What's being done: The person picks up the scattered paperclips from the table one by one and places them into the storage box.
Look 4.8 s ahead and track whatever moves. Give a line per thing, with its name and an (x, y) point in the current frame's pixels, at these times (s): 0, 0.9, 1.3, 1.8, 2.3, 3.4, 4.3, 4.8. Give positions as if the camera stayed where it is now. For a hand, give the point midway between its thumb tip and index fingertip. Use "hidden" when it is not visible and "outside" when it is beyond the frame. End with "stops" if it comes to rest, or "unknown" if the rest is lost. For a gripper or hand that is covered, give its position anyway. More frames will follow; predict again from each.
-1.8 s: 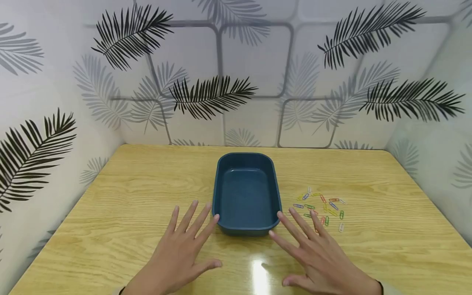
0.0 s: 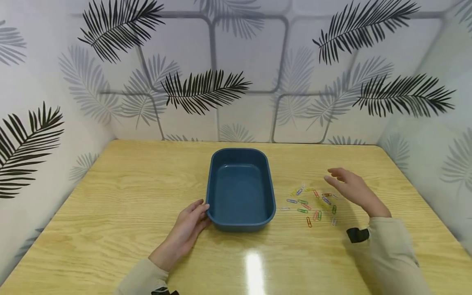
white paperclip: (335, 196) (334, 194) (335, 195) (334, 193) (312, 175) (264, 183) (257, 205) (257, 205)
right hand: (320, 171) (327, 190) (328, 191) (327, 189) (306, 170) (264, 180) (261, 183) (266, 181)

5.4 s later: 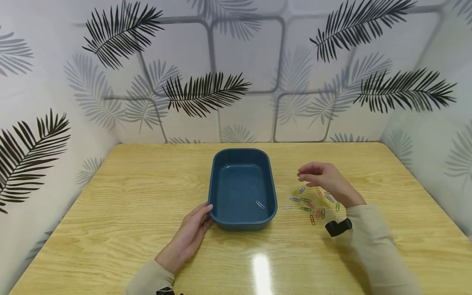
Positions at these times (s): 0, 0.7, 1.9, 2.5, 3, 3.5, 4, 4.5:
red paperclip: (329, 192) (329, 192) (327, 194) (328, 194) (327, 192) (321, 180) (304, 173) (279, 175)
right hand: (295, 172) (320, 182) (320, 193) (320, 191) (321, 189) (314, 173) (300, 165) (280, 168)

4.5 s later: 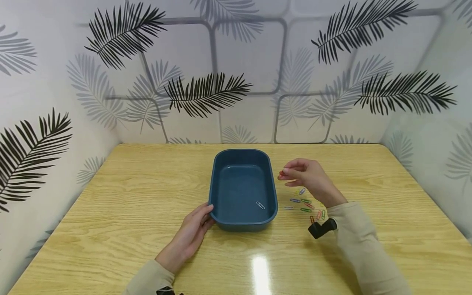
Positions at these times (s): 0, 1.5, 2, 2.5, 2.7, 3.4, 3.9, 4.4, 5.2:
red paperclip: (280, 176) (263, 183) (254, 213) stops
blue paperclip: (329, 199) (329, 199) (329, 199) (329, 199) (329, 199) (329, 199) (329, 199) (329, 196) (326, 188)
right hand: (280, 169) (263, 176) (268, 175) (292, 166) (303, 166) (323, 183) (324, 192) (323, 191) (319, 184)

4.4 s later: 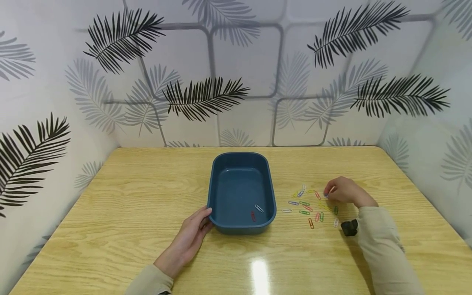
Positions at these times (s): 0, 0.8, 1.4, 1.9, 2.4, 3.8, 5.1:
blue paperclip: (327, 197) (324, 190) (310, 181) (300, 181) (284, 180) (260, 199) hidden
right hand: (321, 193) (317, 186) (305, 179) (294, 178) (280, 176) (262, 192) (265, 188)

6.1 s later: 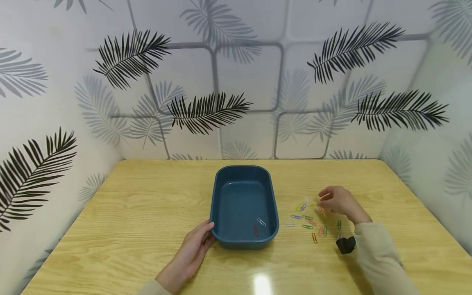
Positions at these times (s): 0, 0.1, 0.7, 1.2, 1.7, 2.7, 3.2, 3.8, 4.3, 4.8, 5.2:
pink paperclip: (322, 210) (322, 210) (322, 208) (321, 209) (314, 202) (290, 200) (277, 208) (269, 211) (266, 212) (239, 229) (239, 229)
right hand: (313, 196) (314, 197) (316, 201) (316, 204) (309, 196) (287, 192) (275, 199) (268, 206) (267, 205) (267, 205) (270, 203)

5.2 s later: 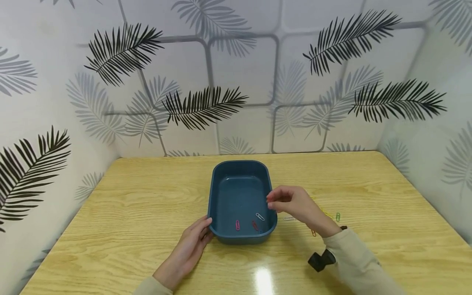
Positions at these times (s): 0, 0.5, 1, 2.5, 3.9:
yellow paperclip: hidden (322, 213) (322, 213) (322, 209) (275, 198)
right hand: (267, 197) (294, 186) (315, 187) (319, 203) (274, 191)

